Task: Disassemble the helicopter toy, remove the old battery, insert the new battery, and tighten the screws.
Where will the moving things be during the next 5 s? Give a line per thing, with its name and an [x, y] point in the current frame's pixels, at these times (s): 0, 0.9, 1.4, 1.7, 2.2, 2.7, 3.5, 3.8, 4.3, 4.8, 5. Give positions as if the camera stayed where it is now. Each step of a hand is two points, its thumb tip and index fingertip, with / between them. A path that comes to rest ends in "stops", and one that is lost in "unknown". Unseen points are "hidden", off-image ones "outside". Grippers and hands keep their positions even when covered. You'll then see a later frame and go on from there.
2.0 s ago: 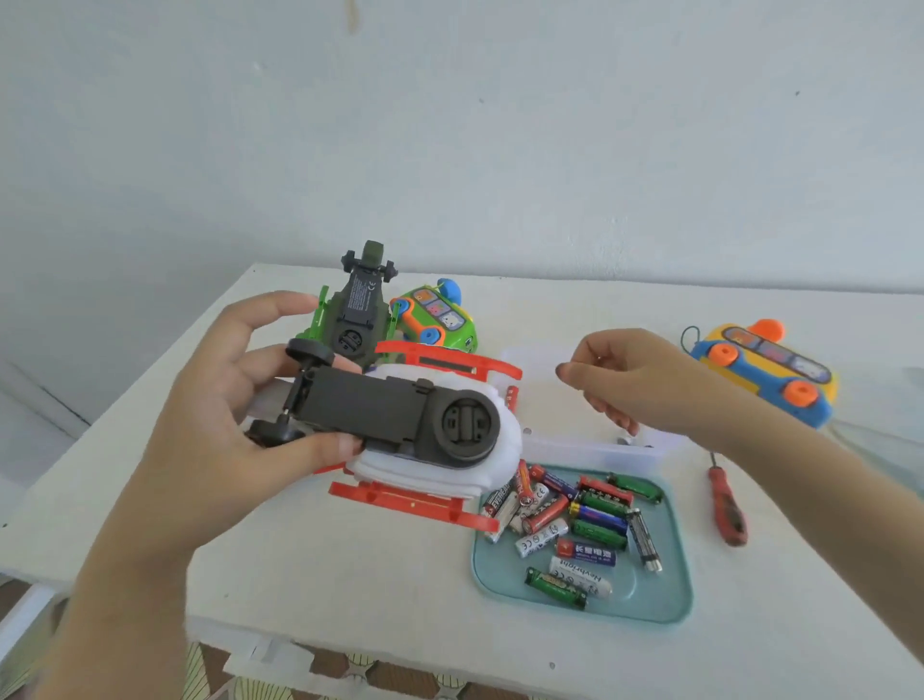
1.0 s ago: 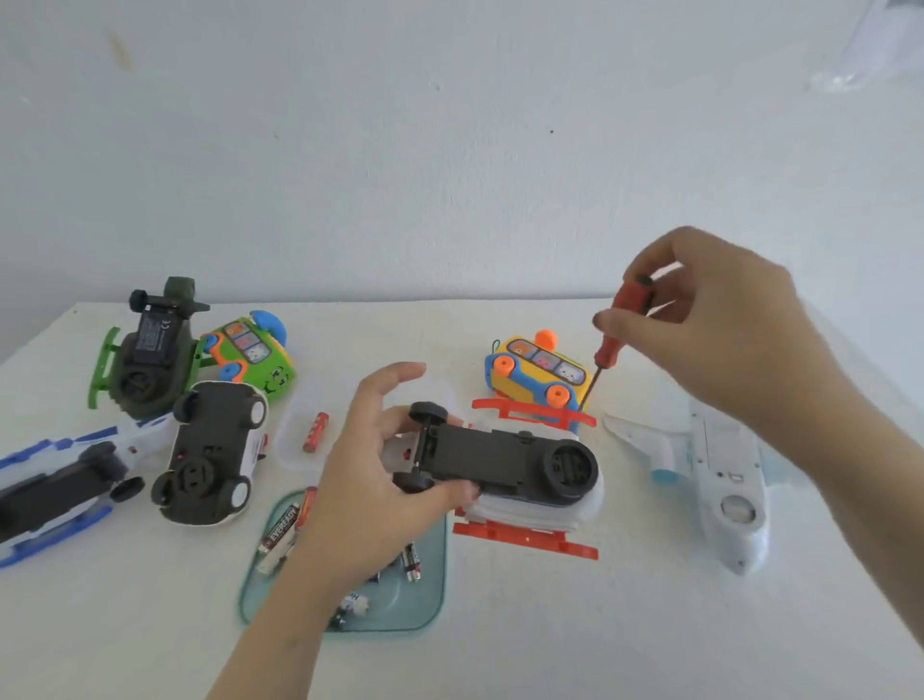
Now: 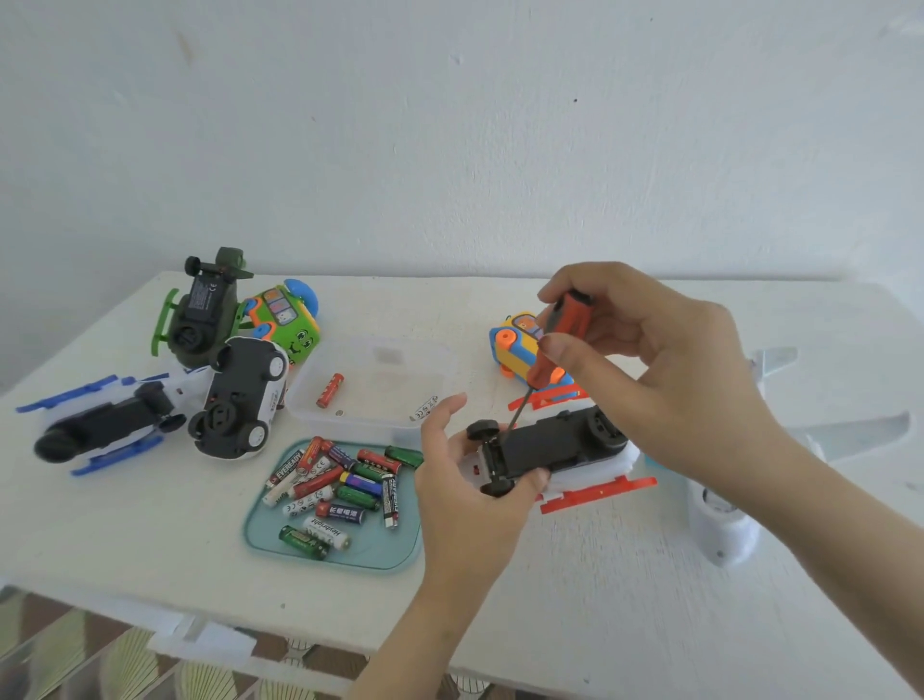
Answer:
white and red toy helicopter: [560, 450] [547, 464] [551, 458] [552, 453] [555, 439] [552, 438] [543, 436] stops
red-handled screwdriver: [549, 361] [492, 408] [486, 414] [490, 394] [496, 378] [483, 369] [473, 381] [477, 377] [470, 398] [475, 381] [477, 378]
left hand: [552, 478]/[480, 400] [547, 475]/[479, 424] [544, 473]/[481, 427] [542, 474]/[482, 424] [540, 467]/[477, 414] [539, 458]/[476, 409] [538, 455]/[477, 407] stops
right hand: [549, 339]/[540, 302] [504, 358]/[460, 332] [498, 342]/[450, 323] [492, 324]/[452, 306] [514, 308]/[458, 297] [490, 320]/[444, 274] [471, 326]/[436, 286] [488, 307]/[438, 287] [458, 348]/[428, 318] [453, 326]/[443, 296] [471, 327]/[452, 286]

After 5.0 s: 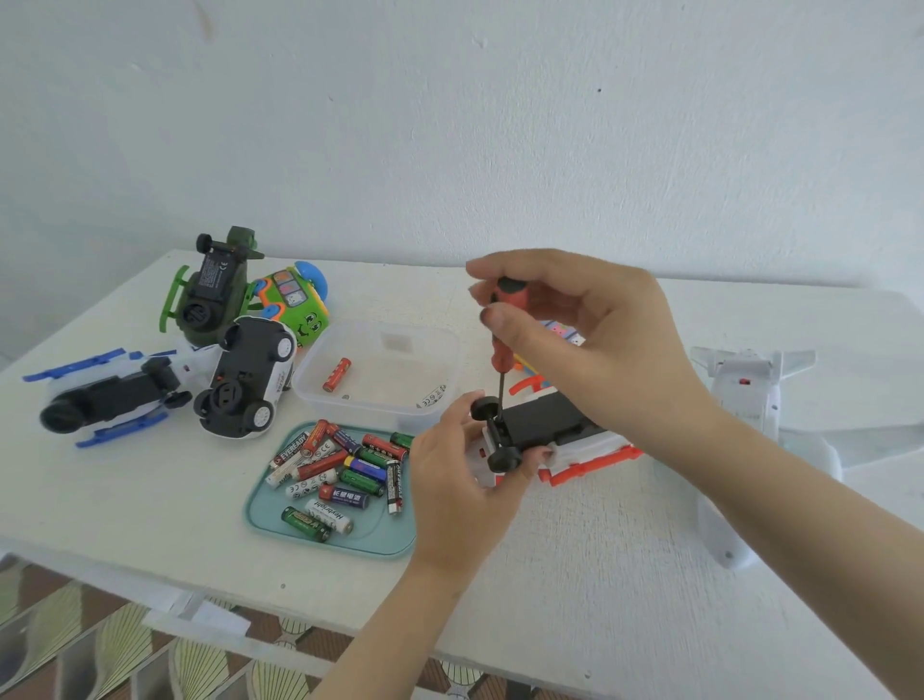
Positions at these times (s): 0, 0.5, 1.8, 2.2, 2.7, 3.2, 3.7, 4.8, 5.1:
white and red toy helicopter: [552, 429] [551, 424] [555, 425] [550, 426] [544, 432] [547, 424] [555, 418] [506, 446] [535, 442]
red-handled screwdriver: [502, 354] [512, 359] [508, 347] [508, 350] [502, 354] [515, 350] [617, 266] [613, 391] [641, 415]
left hand: [545, 442]/[488, 394] [546, 442]/[487, 395] [544, 444]/[488, 397] [548, 442]/[489, 396] [548, 448]/[490, 398] [543, 438]/[493, 400] [517, 463]/[497, 408] [413, 350]/[442, 392] [423, 332]/[479, 390]
right hand: [490, 308]/[472, 265] [480, 301]/[464, 270] [512, 281]/[460, 255] [507, 288]/[461, 238] [519, 280]/[474, 245] [522, 341]/[504, 303] [647, 277]/[634, 263] [545, 530]/[603, 446] [552, 489]/[585, 443]

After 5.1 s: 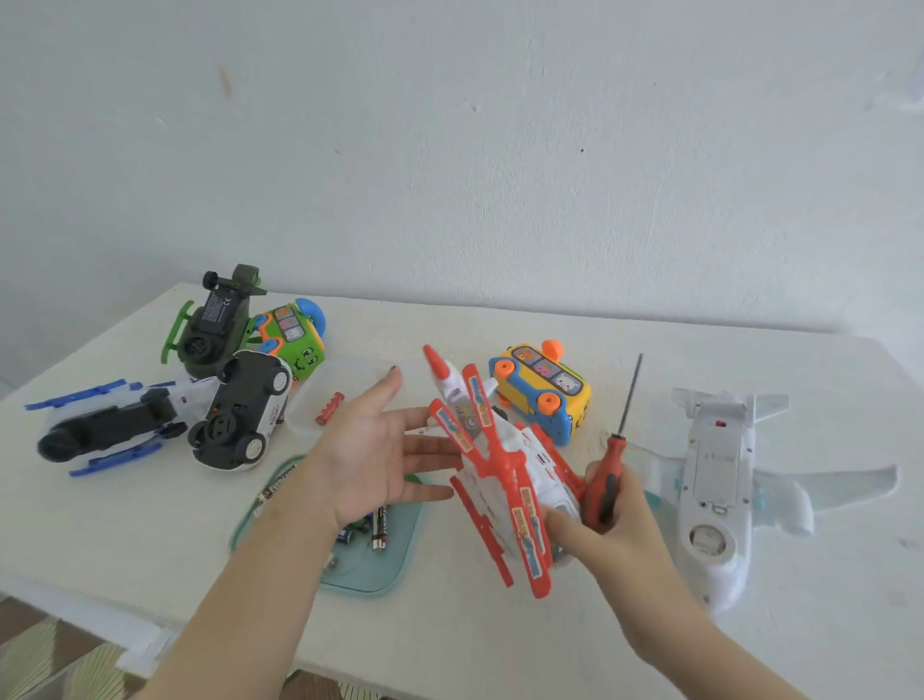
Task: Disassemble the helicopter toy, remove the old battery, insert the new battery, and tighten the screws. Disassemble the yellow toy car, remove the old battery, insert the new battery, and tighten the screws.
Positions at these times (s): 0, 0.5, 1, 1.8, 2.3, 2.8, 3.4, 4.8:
white and red toy helicopter: [513, 479] [517, 466] [507, 466] [529, 470] [543, 434] [549, 420] [544, 411] [544, 411]
red-handled screwdriver: [612, 455] [597, 467] [588, 370] [645, 316] [745, 304] [746, 300] [695, 337] [135, 404]
yellow and blue toy car: [540, 387] [540, 387] [540, 388] [573, 361] [640, 309] [640, 307] [603, 315] [64, 455]
yellow battery cover: hidden hidden hidden [551, 345] [621, 278] [620, 271] [588, 275] [84, 432]
left hand: [410, 370]/[463, 427] [491, 420]/[522, 435] [531, 519]/[503, 439] [544, 521]/[531, 432] [559, 465]/[551, 391] [566, 447]/[560, 376] [516, 380]/[520, 358] [33, 473]/[95, 375]
right hand: [526, 526]/[561, 481] [525, 507]/[556, 501] [562, 417]/[588, 409] [589, 360]/[628, 353] [672, 314]/[701, 305] [679, 308]/[676, 307] [652, 316]/[626, 316] [90, 449]/[123, 449]

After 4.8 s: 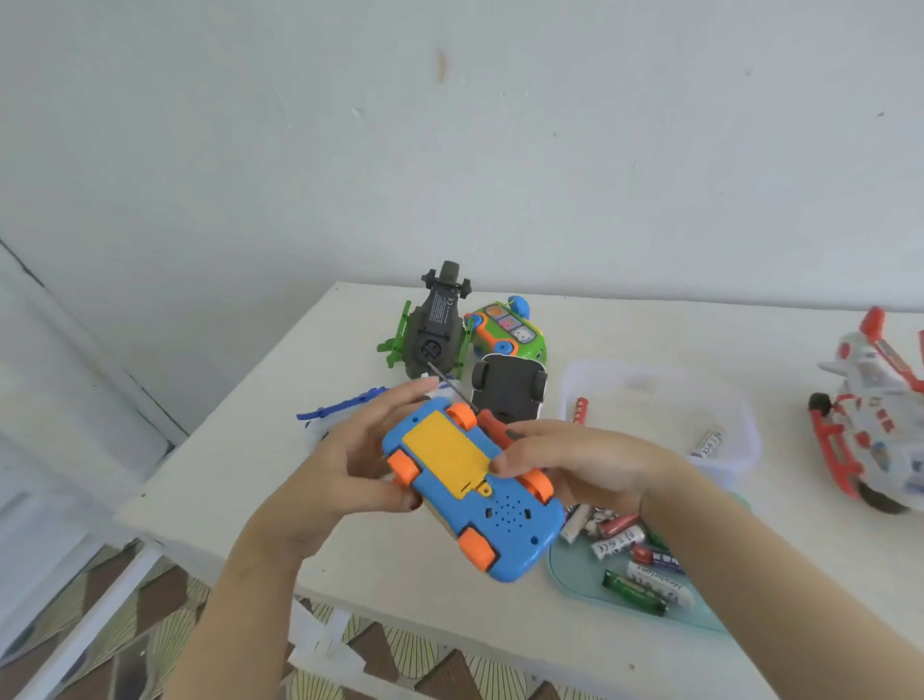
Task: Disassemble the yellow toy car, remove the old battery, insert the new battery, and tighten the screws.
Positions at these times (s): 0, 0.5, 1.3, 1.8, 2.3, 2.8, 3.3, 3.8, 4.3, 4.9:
red-handled screwdriver: [488, 421] [528, 421] [527, 388] [465, 438] [449, 437] [435, 432] [409, 440] [403, 431] [370, 436] [387, 425]
yellow and blue toy car: [474, 483] [456, 435] [453, 509] [455, 496] [441, 501] [419, 502] stops
yellow battery cover: [448, 453] [456, 410] [477, 494] [478, 486] [467, 497] [444, 496] stops
left hand: [422, 500]/[443, 390] [502, 517]/[424, 412] [455, 555]/[401, 446] [455, 536]/[408, 447] [428, 530]/[395, 448] [406, 519]/[368, 443] [407, 525]/[366, 448] [409, 523]/[364, 446] [404, 517]/[357, 439] [405, 516]/[357, 437]
right hand: [485, 476]/[458, 469] [456, 458]/[469, 433] [545, 369]/[559, 346] [484, 423]/[478, 371] [473, 419]/[462, 365] [459, 417]/[449, 366] [431, 427]/[413, 380] [414, 388]/[397, 353] [345, 388]/[343, 357] [389, 370]/[367, 328]

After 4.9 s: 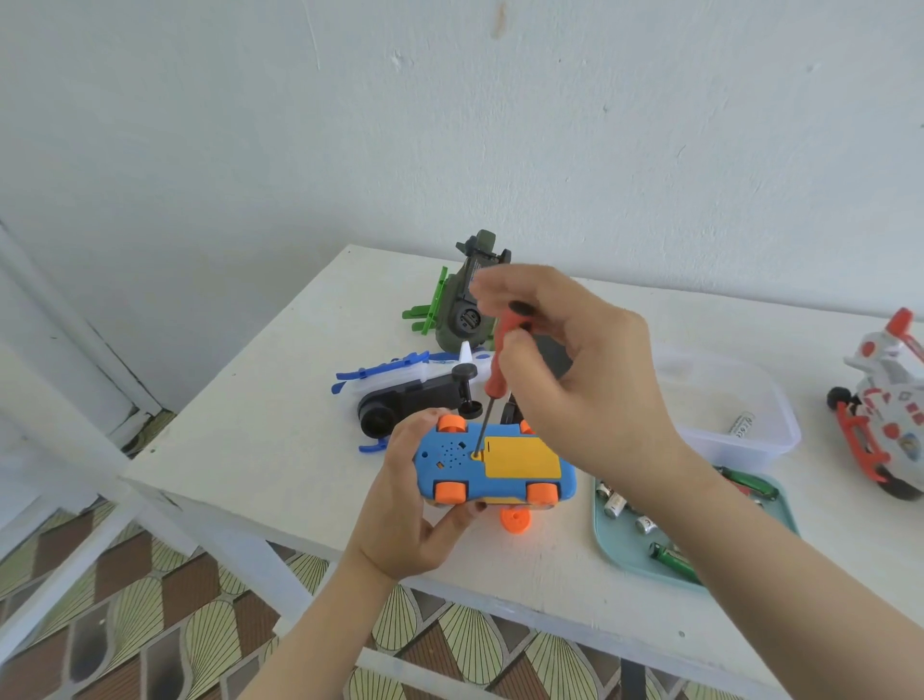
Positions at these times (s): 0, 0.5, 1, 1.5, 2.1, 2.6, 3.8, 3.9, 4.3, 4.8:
red-handled screwdriver: [498, 380] [486, 384] [488, 381] [493, 377] [492, 381] [495, 379] [554, 438] [556, 445] [578, 458] [557, 481]
yellow and blue toy car: [495, 463] [495, 463] [496, 465] [496, 463] [496, 464] [495, 462] [434, 439] [442, 445] [474, 446] [480, 455]
yellow battery cover: [521, 458] [521, 457] [523, 457] [521, 457] [522, 455] [520, 455] [463, 415] [469, 417] [485, 421] [500, 443]
left hand: [479, 480]/[434, 395] [480, 477]/[440, 403] [481, 483]/[439, 399] [481, 481]/[436, 404] [480, 482]/[433, 404] [481, 480]/[437, 403] [462, 464]/[406, 381] [473, 468]/[422, 392] [506, 462]/[448, 402] [496, 465]/[459, 402]
right hand: [510, 321]/[478, 276] [471, 325]/[465, 292] [479, 324]/[464, 282] [505, 325]/[471, 292] [495, 323]/[476, 289] [496, 327]/[469, 300] [549, 442]/[584, 455] [551, 445]/[596, 463] [573, 455]/[637, 473] [551, 476]/[602, 505]

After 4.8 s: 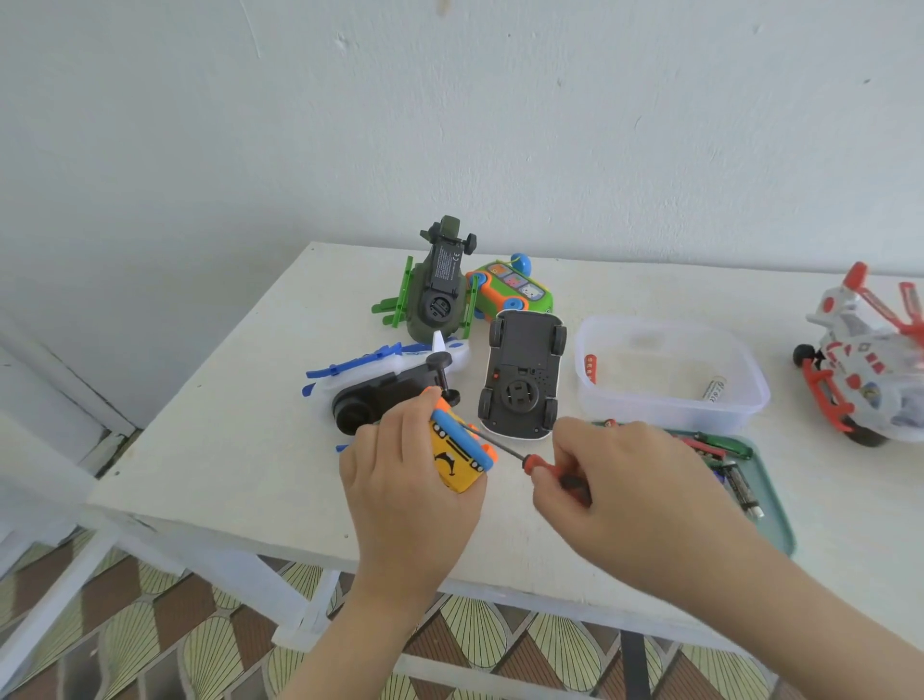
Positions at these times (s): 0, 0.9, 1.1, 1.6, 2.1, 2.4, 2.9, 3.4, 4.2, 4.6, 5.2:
red-handled screwdriver: [534, 463] [542, 453] [549, 444] [629, 363] [748, 357] [786, 338] [787, 365] [771, 364] [777, 386] [760, 398] [740, 400]
yellow and blue toy car: [458, 445] [430, 438] [431, 439] [503, 407] [639, 397] [670, 373] [661, 326] [646, 337] [667, 327] [666, 326] [658, 336]
yellow battery cover: [478, 430] [507, 467] stops
left hand: [475, 453]/[432, 393] [439, 462]/[398, 391] [455, 456]/[401, 383] [510, 473]/[482, 377] [619, 445]/[626, 349] [645, 421]/[650, 333] [645, 366]/[632, 299] [634, 380]/[623, 316] [653, 368]/[644, 309] [666, 363]/[633, 315] [645, 376]/[633, 321]
right hand: [528, 458]/[580, 483] [540, 433]/[580, 463] [548, 429]/[587, 464] [636, 353]/[596, 375] [758, 352]/[732, 394] [792, 336]/[745, 348] [787, 363]/[804, 405] [763, 357]/[809, 398] [768, 383]/[807, 419] [747, 400]/[795, 431] [740, 398]/[768, 437]

